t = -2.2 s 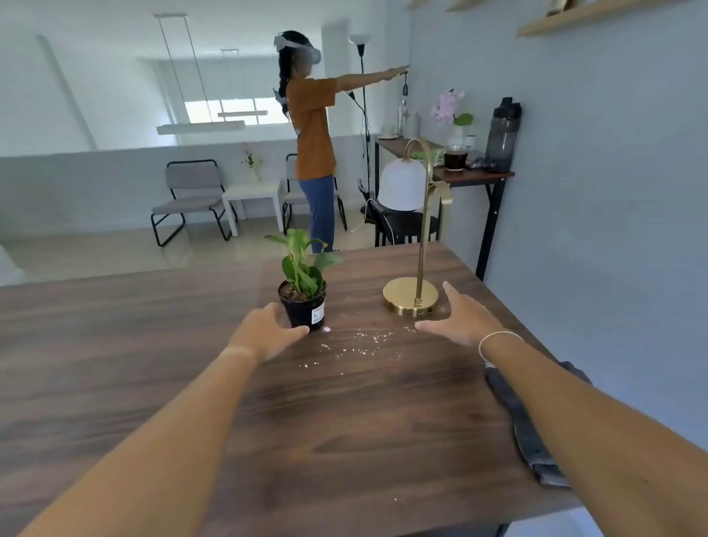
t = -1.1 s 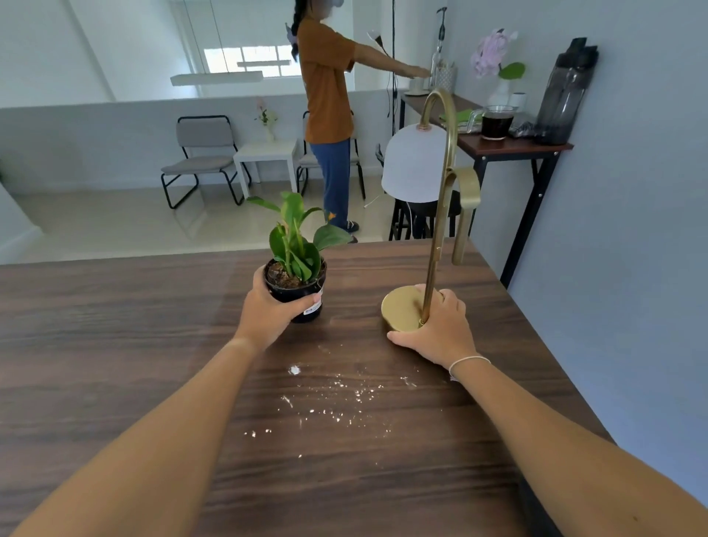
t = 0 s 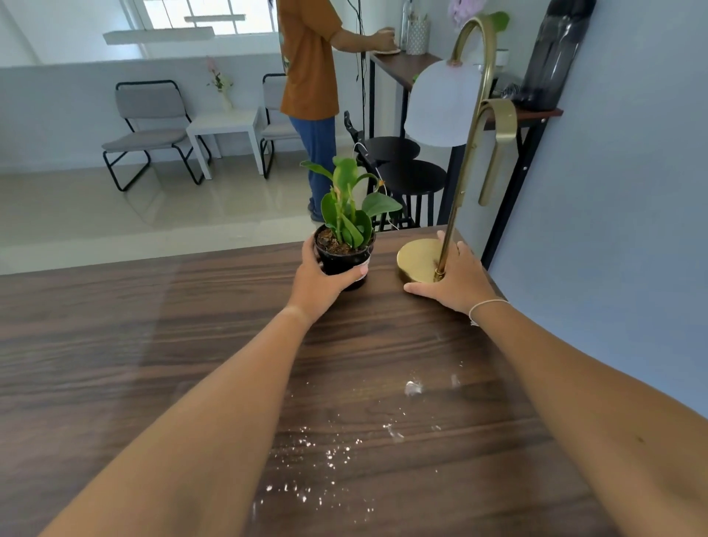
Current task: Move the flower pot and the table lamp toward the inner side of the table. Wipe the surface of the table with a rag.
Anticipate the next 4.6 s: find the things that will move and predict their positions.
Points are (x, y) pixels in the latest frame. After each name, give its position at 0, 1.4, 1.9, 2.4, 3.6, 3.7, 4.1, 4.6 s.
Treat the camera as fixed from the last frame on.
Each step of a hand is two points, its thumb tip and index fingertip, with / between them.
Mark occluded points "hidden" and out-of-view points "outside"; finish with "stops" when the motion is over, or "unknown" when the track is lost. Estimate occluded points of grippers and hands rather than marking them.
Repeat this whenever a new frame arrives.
dark gray rag: hidden outside (529, 434) (359, 348) (302, 399) (348, 389) (296, 474) (271, 531)
left hand: (368, 269)/(325, 232) outside outside/(154, 501) (146, 410)/(150, 367) (133, 358)/(142, 327) (132, 369)/(141, 335) (93, 429)/(112, 385) outside/(70, 495)
right hand: (403, 284)/(439, 234) outside (508, 497)/(482, 442) (267, 376)/(277, 338) (208, 450)/(179, 416) (264, 427)/(233, 398) outside outside

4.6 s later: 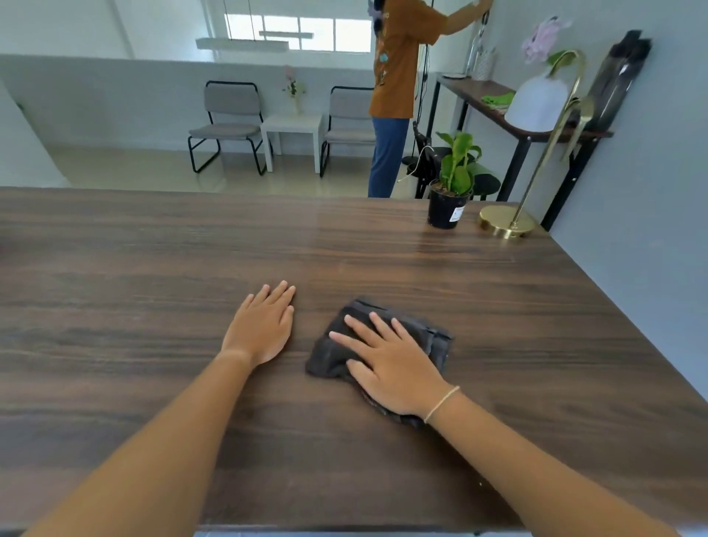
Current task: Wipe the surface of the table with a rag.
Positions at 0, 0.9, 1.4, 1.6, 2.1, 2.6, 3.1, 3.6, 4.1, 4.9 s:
dark gray rag: (382, 352) (469, 358) (559, 404) (497, 368) (599, 363) (544, 309) (513, 318) (424, 338) (386, 302) (482, 352)
left hand: (290, 307)/(293, 284) (282, 349)/(290, 321) (299, 342)/(305, 315) (334, 339)/(335, 310) (387, 291)/(383, 269) (388, 265)/(380, 246) (378, 264)/(374, 247) (299, 262)/(294, 247) (284, 266)/(283, 247) (315, 266)/(320, 250)
right hand: (348, 358)/(330, 328) (423, 354)/(413, 324) (503, 398)/(493, 362) (440, 359)/(444, 327) (560, 326)/(561, 303) (528, 275)/(516, 258) (503, 288)/(486, 269) (404, 314)/(381, 295) (327, 280)/(317, 260) (410, 316)/(412, 291)

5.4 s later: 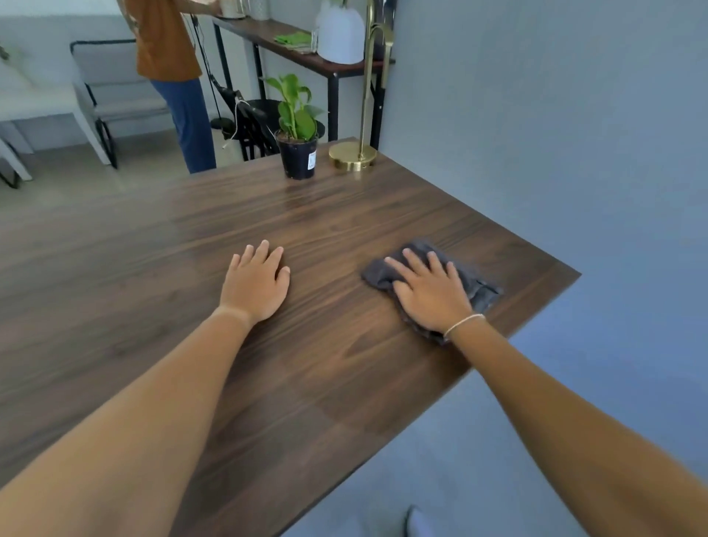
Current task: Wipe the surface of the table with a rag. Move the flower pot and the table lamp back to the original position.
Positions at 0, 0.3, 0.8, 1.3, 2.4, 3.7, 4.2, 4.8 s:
green plant in black pot: (298, 141) (298, 141) (298, 141) (298, 141) (297, 138) (268, 178) stops
brass table lamp with white shade: (362, 83) (362, 83) (362, 83) (362, 83) (356, 78) (346, 99) stops
dark gray rag: (431, 288) (486, 315) (478, 288) (471, 260) stops
left hand: (283, 268)/(277, 247) (302, 258)/(295, 237) (329, 229)/(321, 211) (317, 197)/(301, 182) (320, 153)/(288, 144) (297, 200)/(259, 185) (308, 236)/(269, 221) (338, 280)/(320, 264)
right hand: (394, 279)/(385, 255) (459, 303)/(441, 278) (458, 275)/(439, 254) (443, 195)/(428, 189) (336, 163)/(351, 128) (333, 199)/(348, 162) (380, 211)/(383, 187) (473, 237)/(461, 222)

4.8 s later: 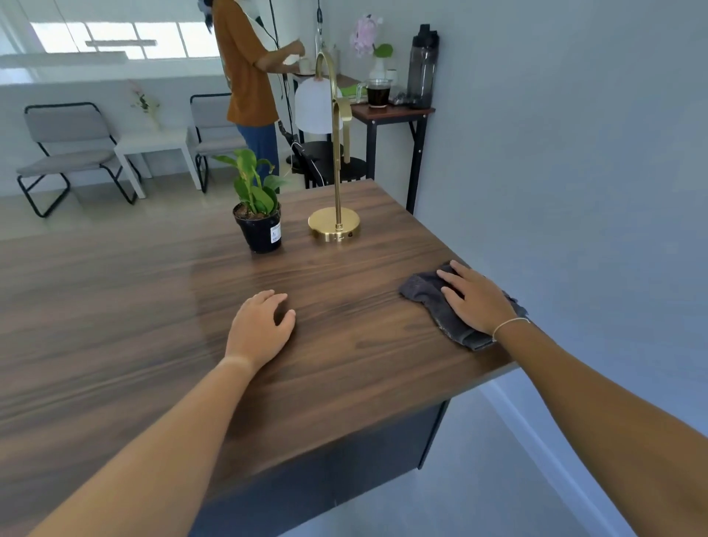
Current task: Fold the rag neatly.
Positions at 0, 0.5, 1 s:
dark gray rag: (460, 306) (452, 309) (450, 283)
left hand: (289, 311)/(282, 294) (422, 286)/(401, 292) (433, 250)/(434, 246)
right hand: (442, 286)/(437, 270) (446, 276)/(457, 269) (477, 240)/(477, 244)

